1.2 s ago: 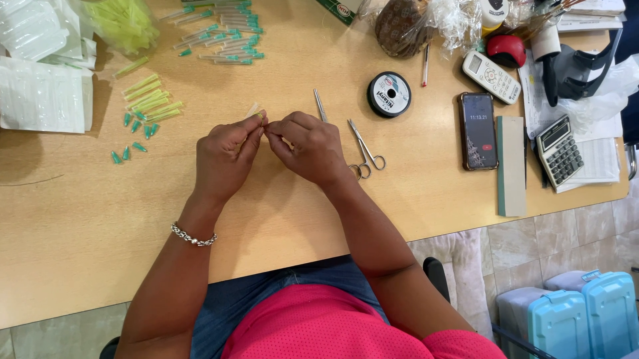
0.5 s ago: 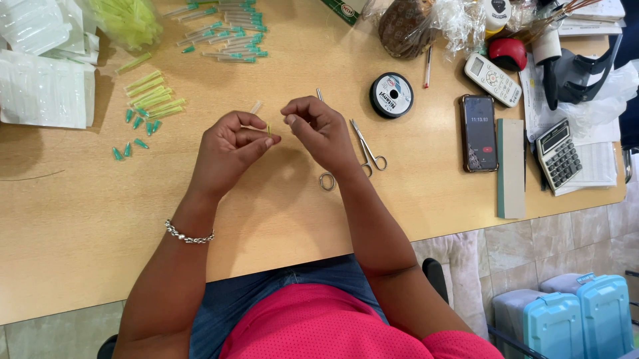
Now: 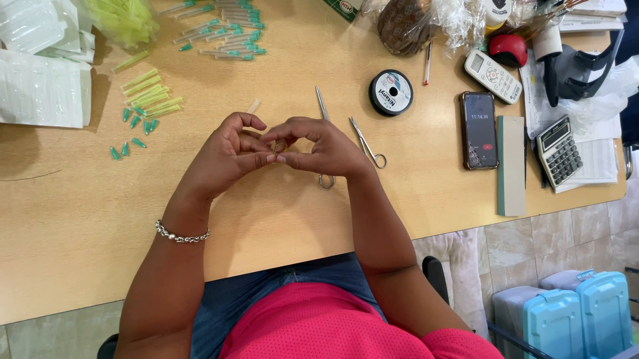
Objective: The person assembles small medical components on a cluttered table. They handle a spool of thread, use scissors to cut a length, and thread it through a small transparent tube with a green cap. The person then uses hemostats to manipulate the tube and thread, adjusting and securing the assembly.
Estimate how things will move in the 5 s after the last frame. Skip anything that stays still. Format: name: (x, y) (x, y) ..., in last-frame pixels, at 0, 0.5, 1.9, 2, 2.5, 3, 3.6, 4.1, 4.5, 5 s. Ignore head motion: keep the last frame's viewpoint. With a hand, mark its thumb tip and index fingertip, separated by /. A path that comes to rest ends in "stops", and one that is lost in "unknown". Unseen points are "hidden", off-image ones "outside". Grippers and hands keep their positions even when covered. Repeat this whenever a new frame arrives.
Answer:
needle with yellow hub: (274, 148) (271, 142) (269, 141) (268, 142) (260, 145) hidden hidden (274, 121) stops
clear plastic needle cap tube: (254, 107) (254, 107) (254, 107) (254, 107) (254, 107) (249, 111) (260, 119) stops
left hand: (278, 162)/(267, 132) (273, 151)/(262, 117) (264, 140)/(250, 118) (263, 142)/(248, 118) (256, 150)/(246, 129) (254, 119)/(240, 105) (254, 118)/(262, 116) (259, 120)/(265, 118) stops
right hand: (279, 158)/(265, 137) (272, 138)/(273, 138) (269, 148)/(258, 127) (268, 149)/(259, 130) (263, 146)/(260, 141) (282, 123)/(280, 121) (287, 116)/(285, 116) (282, 118)/(280, 119) (277, 118)/(273, 115) (268, 138)/(270, 97)

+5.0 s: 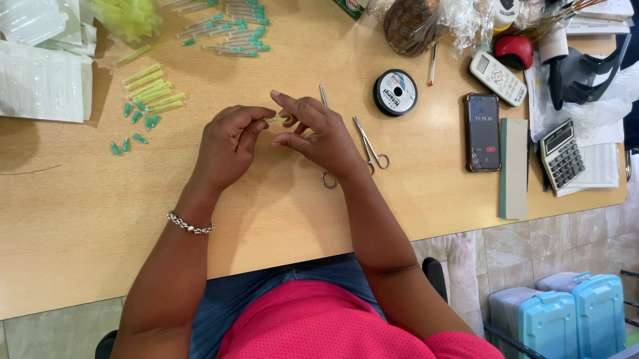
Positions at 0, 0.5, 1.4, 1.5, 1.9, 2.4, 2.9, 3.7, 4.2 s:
needle with yellow hub: (279, 118) (275, 123) (275, 134) (274, 136) (275, 132) (270, 125) (265, 124) hidden hidden
clear plastic needle cap tube: (269, 120) (262, 124) (270, 134) (270, 136) (270, 132) (265, 126) (260, 124) hidden hidden
left hand: (262, 117)/(272, 113) (273, 129)/(273, 120) (269, 141)/(271, 137) (270, 141)/(271, 138) (270, 133)/(279, 127) (267, 131)/(275, 120) (257, 123)/(264, 116) (218, 44)/(217, 45) (260, 103)/(262, 103)
right hand: (271, 137)/(275, 96) (278, 122)/(276, 114) (273, 140)/(274, 129) (274, 139)/(275, 131) (278, 131)/(279, 126) (274, 122)/(277, 117) (269, 124)/(263, 122) (280, 114)/(279, 112) (287, 110)/(288, 93)

